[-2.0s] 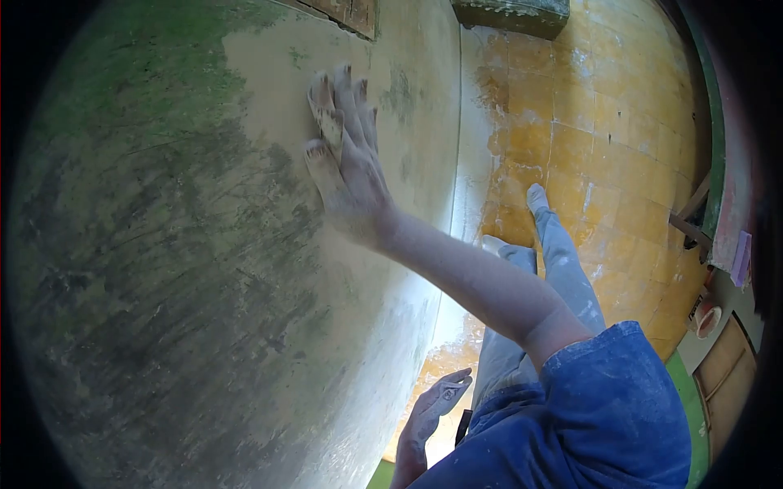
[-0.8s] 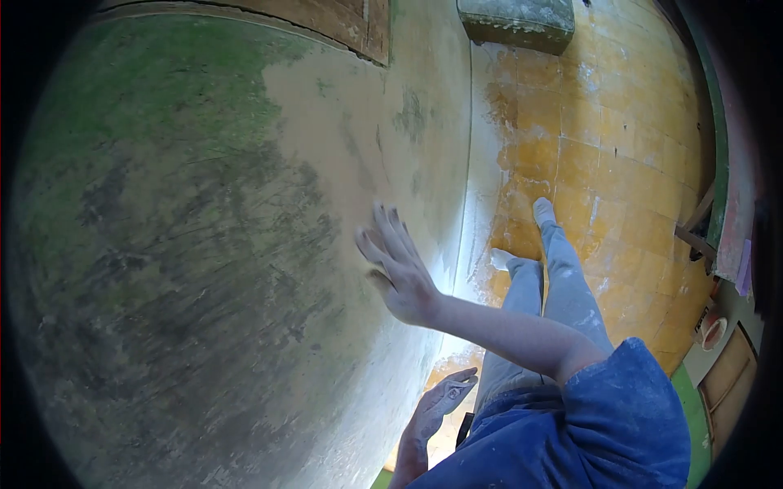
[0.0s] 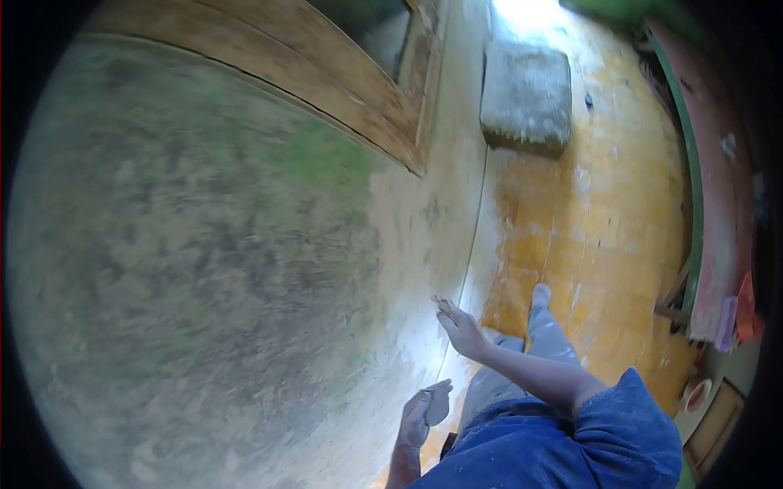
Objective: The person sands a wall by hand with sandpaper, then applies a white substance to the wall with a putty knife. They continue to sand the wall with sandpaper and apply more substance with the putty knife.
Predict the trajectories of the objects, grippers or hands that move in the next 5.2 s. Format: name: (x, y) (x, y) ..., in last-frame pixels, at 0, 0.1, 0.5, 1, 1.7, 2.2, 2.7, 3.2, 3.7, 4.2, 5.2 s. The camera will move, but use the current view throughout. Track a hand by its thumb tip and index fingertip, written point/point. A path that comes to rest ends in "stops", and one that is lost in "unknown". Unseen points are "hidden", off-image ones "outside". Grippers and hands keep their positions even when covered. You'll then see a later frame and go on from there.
small worn cream sandpaper piece: (444, 307) (459, 301) (478, 206) (292, 29) outside (458, 8) (513, 13) outside outside outside outside
folded gray-white sandpaper sheet: (437, 403) (434, 398) (454, 337) (435, 291) (411, 219) (461, 117) (452, 55) outside outside outside outside
left hand: (427, 391)/(444, 383) (413, 385)/(436, 374) (431, 332)/(438, 318) (413, 293)/(420, 285) (397, 220)/(399, 237) (432, 116)/(430, 125) (434, 46)/(427, 50) outside outside outside outside
right hand: (439, 316)/(435, 299) (454, 309)/(448, 294) (477, 224)/(467, 219) outside outside (457, 4)/(445, 11) (511, 2)/(504, 11) outside outside outside outside

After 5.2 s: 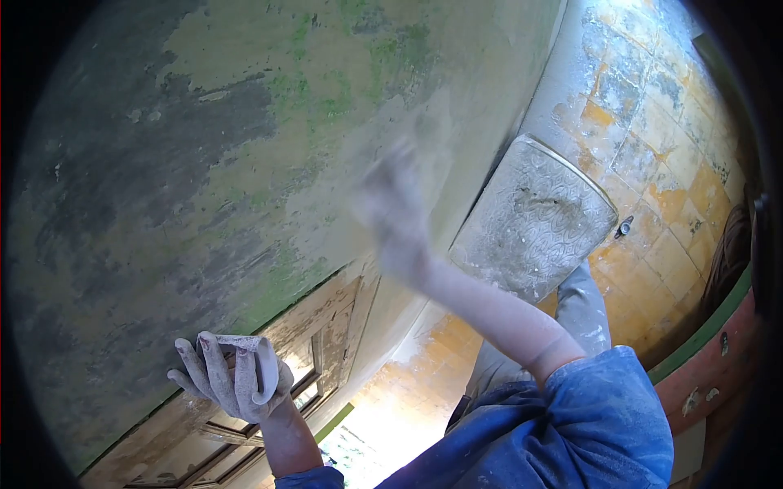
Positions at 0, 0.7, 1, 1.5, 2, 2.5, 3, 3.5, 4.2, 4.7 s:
small worn cream sandpaper piece: (379, 193) (342, 264) (359, 220) (362, 250) (444, 177) (396, 196) (391, 166) (382, 225) (393, 189) (370, 237)
folded gray-white sandpaper sheet: (254, 362) (254, 360) (255, 360) (253, 358) (252, 356) (253, 362) (257, 363) (257, 371) (273, 384) (256, 416)
right hand: (363, 228)/(359, 194) (362, 229)/(349, 206) (366, 212)/(368, 179) (360, 230)/(342, 217) (424, 193)/(451, 173) (388, 217)/(403, 179) (378, 185)/(398, 148) (373, 221)/(379, 181) (371, 205)/(401, 162) (354, 234)/(353, 200)

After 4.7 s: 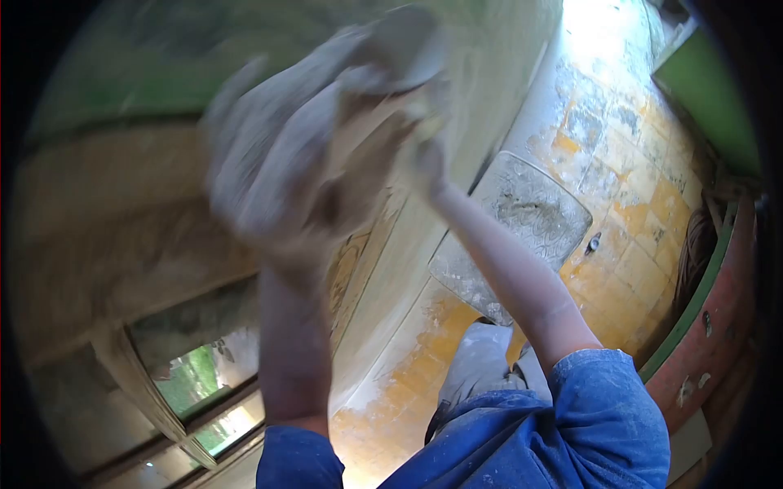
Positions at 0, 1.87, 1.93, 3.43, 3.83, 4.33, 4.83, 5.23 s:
small worn cream sandpaper piece: (425, 125) (457, 145) (474, 133) (420, 353) (422, 347) (391, 343) (373, 382) (368, 402)
folded gray-white sandpaper sheet: (394, 55) (446, 387) (441, 393) (324, 405) (328, 404) (331, 405) (330, 407) (324, 412)
left hand: (383, 116)/(364, 93) (442, 387)/(440, 378) (437, 392)/(436, 383) (320, 408)/(324, 400) (324, 406)/(328, 399) (327, 405)/(330, 401) (327, 408)/(330, 405) (322, 414)/(325, 409)
right hand: (410, 119)/(419, 86) (436, 142)/(449, 129) (462, 114)/(459, 113) (413, 358)/(419, 344) (414, 351)/(422, 340) (383, 347)/(397, 339) (367, 385)/(377, 376) (364, 406)/(374, 398)

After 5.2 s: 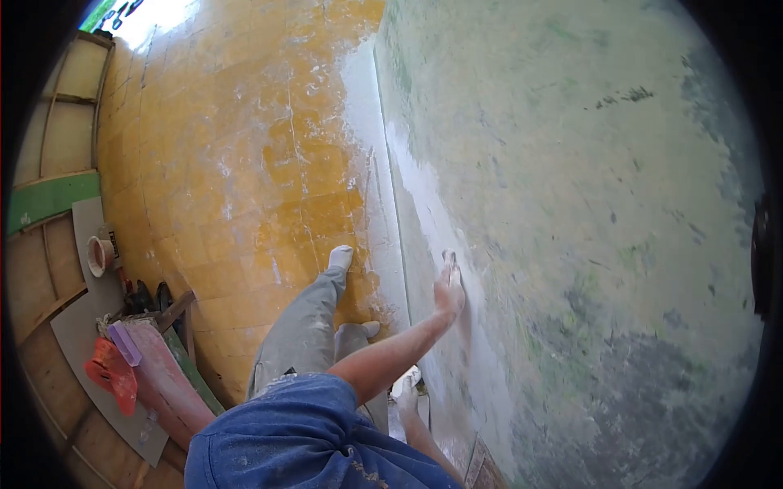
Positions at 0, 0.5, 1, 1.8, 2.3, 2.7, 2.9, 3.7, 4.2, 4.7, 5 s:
small worn cream sandpaper piece: (407, 379) (410, 383) (407, 382) (435, 349) (418, 329) (409, 313) (407, 320) (400, 331) (401, 324) stops
folded gray-white sandpaper sheet: (451, 269) (456, 276) (439, 222) (410, 348) (402, 319) (406, 225) (414, 205) (422, 190) (424, 193) (418, 189) (430, 207)
left hand: (455, 267)/(451, 257) (458, 279)/(454, 263) (443, 224)/(440, 217) (418, 335)/(420, 335) (416, 306)/(416, 308) (413, 212)/(416, 218) (417, 196)/(418, 199) (423, 188)/(422, 185) (424, 189)/(422, 183) (417, 187)/(416, 182) (432, 208)/(430, 204)
right hand: (407, 375)/(401, 372) (412, 375)/(407, 370) (410, 378)/(406, 373) (446, 351)/(435, 340) (425, 325)/(417, 319) (414, 308)/(408, 308) (411, 315)/(405, 316) (400, 327)/(394, 329) (400, 320)/(393, 320) (408, 320)/(402, 322) (408, 323)/(402, 323)

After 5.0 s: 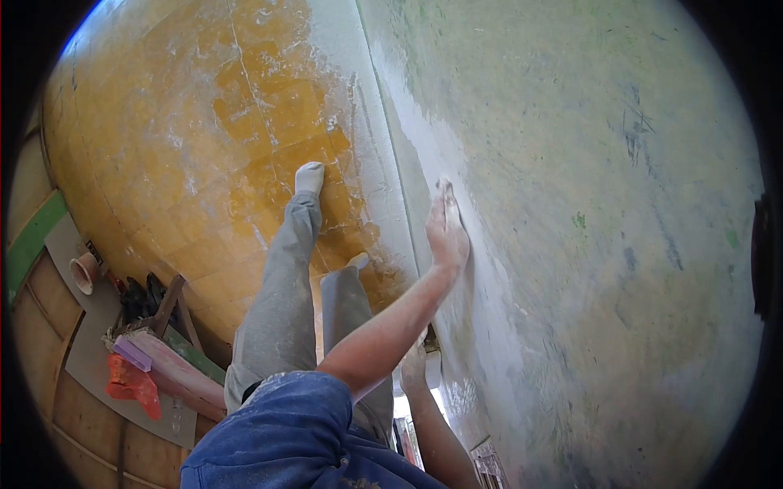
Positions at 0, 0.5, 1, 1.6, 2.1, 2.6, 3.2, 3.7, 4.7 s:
small worn cream sandpaper piece: (415, 331) (414, 338) (419, 334) (425, 357) (423, 351) (419, 350) (418, 342) (416, 341) (412, 358)
folded gray-white sandpaper sheet: (447, 194) (444, 195) (454, 194) (463, 215) (418, 130) (426, 152) (434, 162) (411, 120) (435, 161)
left hand: (452, 201)/(445, 186) (449, 201)/(442, 182) (454, 194)/(444, 174) (473, 234)/(462, 207) (423, 135)/(414, 121) (430, 163)/(424, 145) (443, 182)/(435, 157) (411, 121)/(409, 111) (444, 166)/(436, 148)
right hand: (417, 333)/(409, 325) (413, 337)/(408, 330) (414, 332)/(407, 323) (428, 354)/(423, 348) (425, 350)/(424, 344) (421, 351)/(417, 349) (419, 341)/(416, 338) (419, 339)/(416, 335) (413, 357)/(408, 352)

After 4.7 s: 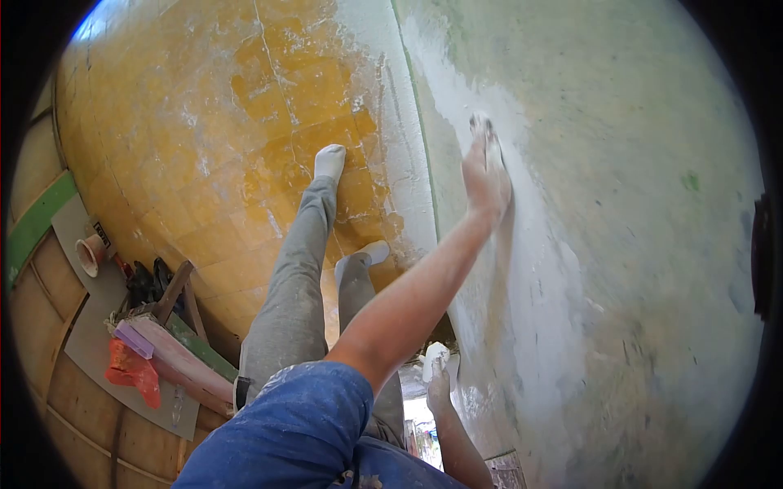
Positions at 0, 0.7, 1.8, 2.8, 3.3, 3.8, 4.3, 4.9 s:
small worn cream sandpaper piece: (436, 359) (452, 383) (442, 394) (504, 446) outside outside outside (513, 462)
folded gray-white sandpaper sheet: (483, 130) (523, 237) (549, 443) hidden hidden hidden outside outside
left hand: (495, 135)/(483, 117) (533, 253)/(529, 216) (547, 455)/(551, 421) unknown
right hand: (438, 359)/(431, 353) (455, 382)/(448, 373) (447, 399)/(447, 383) (505, 451)/(514, 436) outside outside outside (526, 468)/(520, 454)

